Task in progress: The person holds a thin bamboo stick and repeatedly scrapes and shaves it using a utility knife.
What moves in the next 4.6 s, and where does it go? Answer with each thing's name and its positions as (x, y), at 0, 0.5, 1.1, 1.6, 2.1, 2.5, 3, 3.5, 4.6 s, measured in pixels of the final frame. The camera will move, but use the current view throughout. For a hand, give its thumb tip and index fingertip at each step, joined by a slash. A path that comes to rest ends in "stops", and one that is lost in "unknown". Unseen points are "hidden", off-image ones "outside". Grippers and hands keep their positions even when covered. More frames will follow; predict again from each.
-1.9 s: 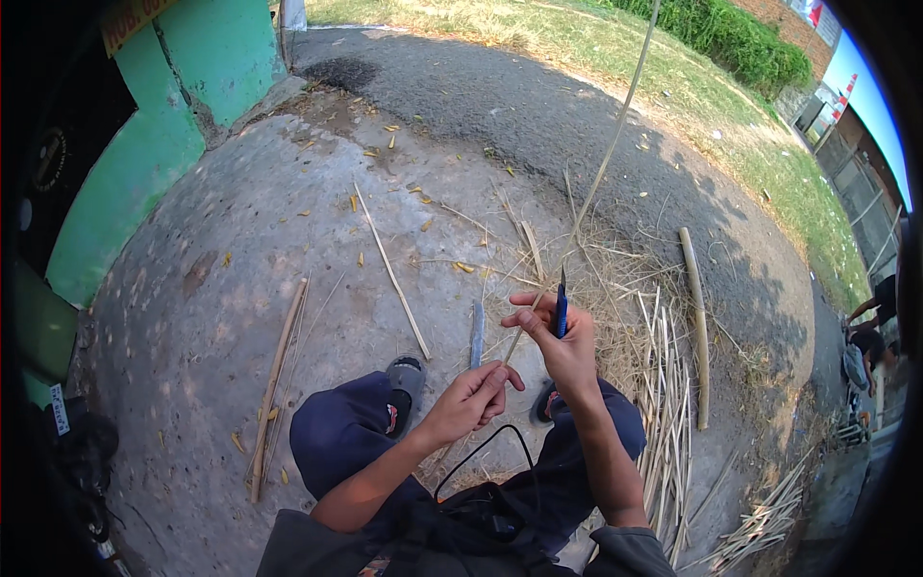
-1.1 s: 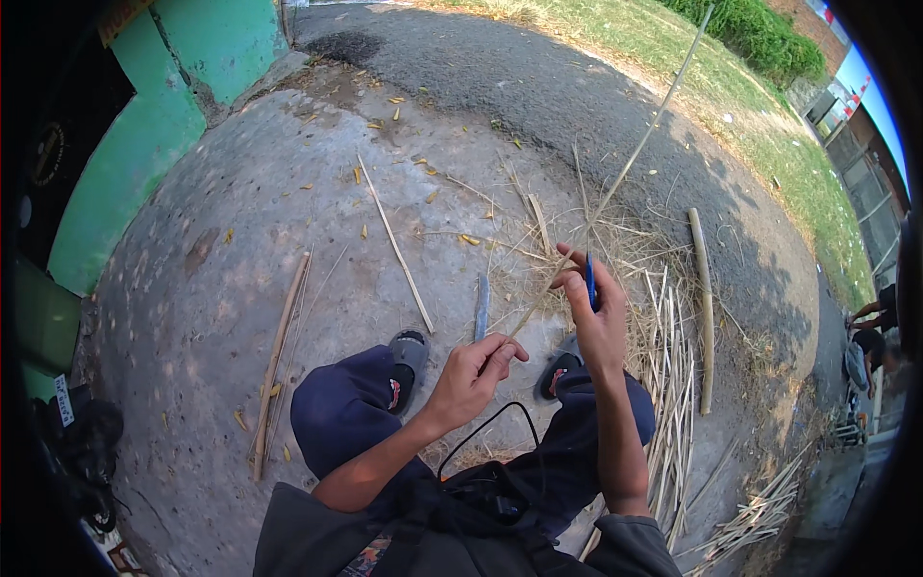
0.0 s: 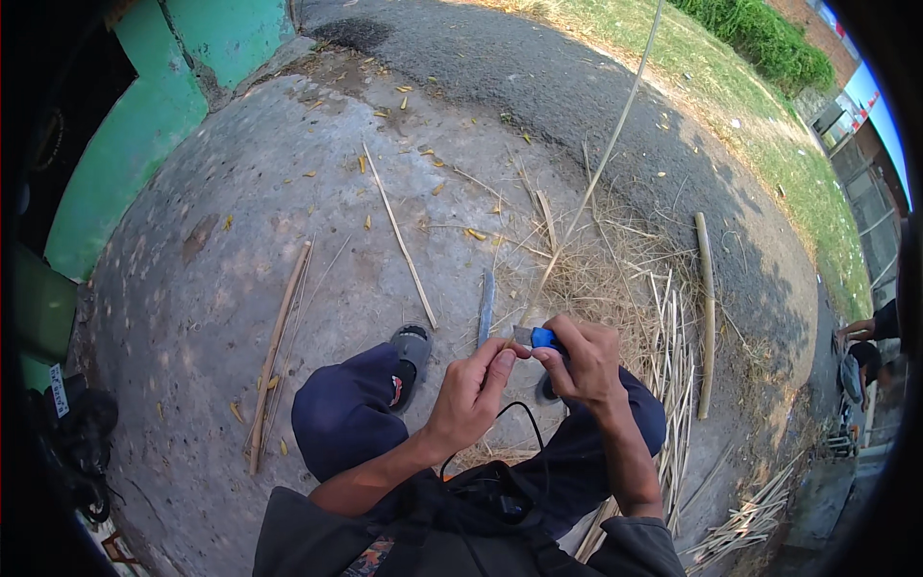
long thin bamboo stick: (587, 198) (593, 203) (593, 202) (636, 218) (603, 198) (593, 199) (610, 195) (585, 192) (618, 205)
blue utility knife: (542, 338) (544, 327) (541, 334) (656, 267) (546, 333) (545, 325) (672, 273) (532, 330) (592, 310)
left hand: (510, 355)/(520, 359) (506, 356)/(516, 370) (507, 357)/(520, 384) (520, 376)/(526, 400) (515, 359)/(521, 375) (509, 358)/(511, 368) (512, 368)/(514, 382) (500, 358)/(505, 370) (505, 365)/(509, 370)
right hand: (529, 349)/(550, 338) (528, 340)/(555, 335) (519, 354)/(549, 345) (647, 267)/(644, 288) (532, 345)/(552, 335) (529, 336)/(555, 329) (665, 274)/(654, 285) (522, 343)/(537, 328) (543, 320)/(545, 316)

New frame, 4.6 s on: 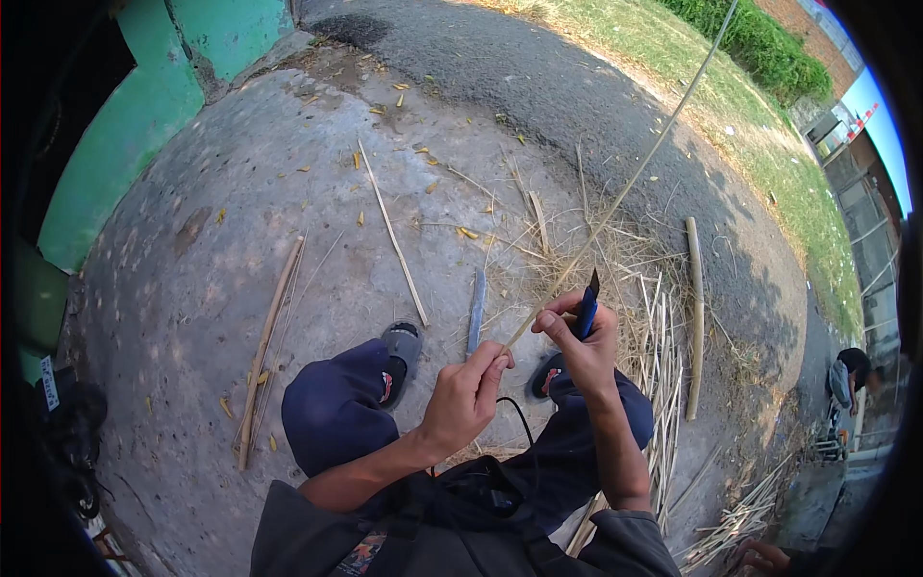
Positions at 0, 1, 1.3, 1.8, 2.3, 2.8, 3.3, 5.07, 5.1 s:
long thin bamboo stick: (614, 206) (613, 203) (622, 204) (578, 189) (589, 183) (574, 188) (572, 186) (637, 251) (643, 249)
blue utility knife: (587, 307) (583, 304) (582, 306) (662, 292) (533, 324) (516, 334) (522, 336) (667, 216) (673, 212)
left hand: (501, 359)/(505, 365) (500, 351)/(505, 354) (501, 354)/(507, 359) (498, 346)/(508, 360) (502, 351)/(511, 368) (496, 343)/(499, 355) (495, 352)/(502, 378) (502, 413)/(497, 425) (499, 419)/(494, 430)
right hand: (540, 316)/(541, 312) (534, 311)/(538, 308) (541, 310)/(541, 310) (648, 273)/(637, 273) (523, 337)/(536, 320) (507, 345)/(527, 332) (512, 350)/(533, 340) (663, 222)/(658, 235) (674, 213)/(665, 228)

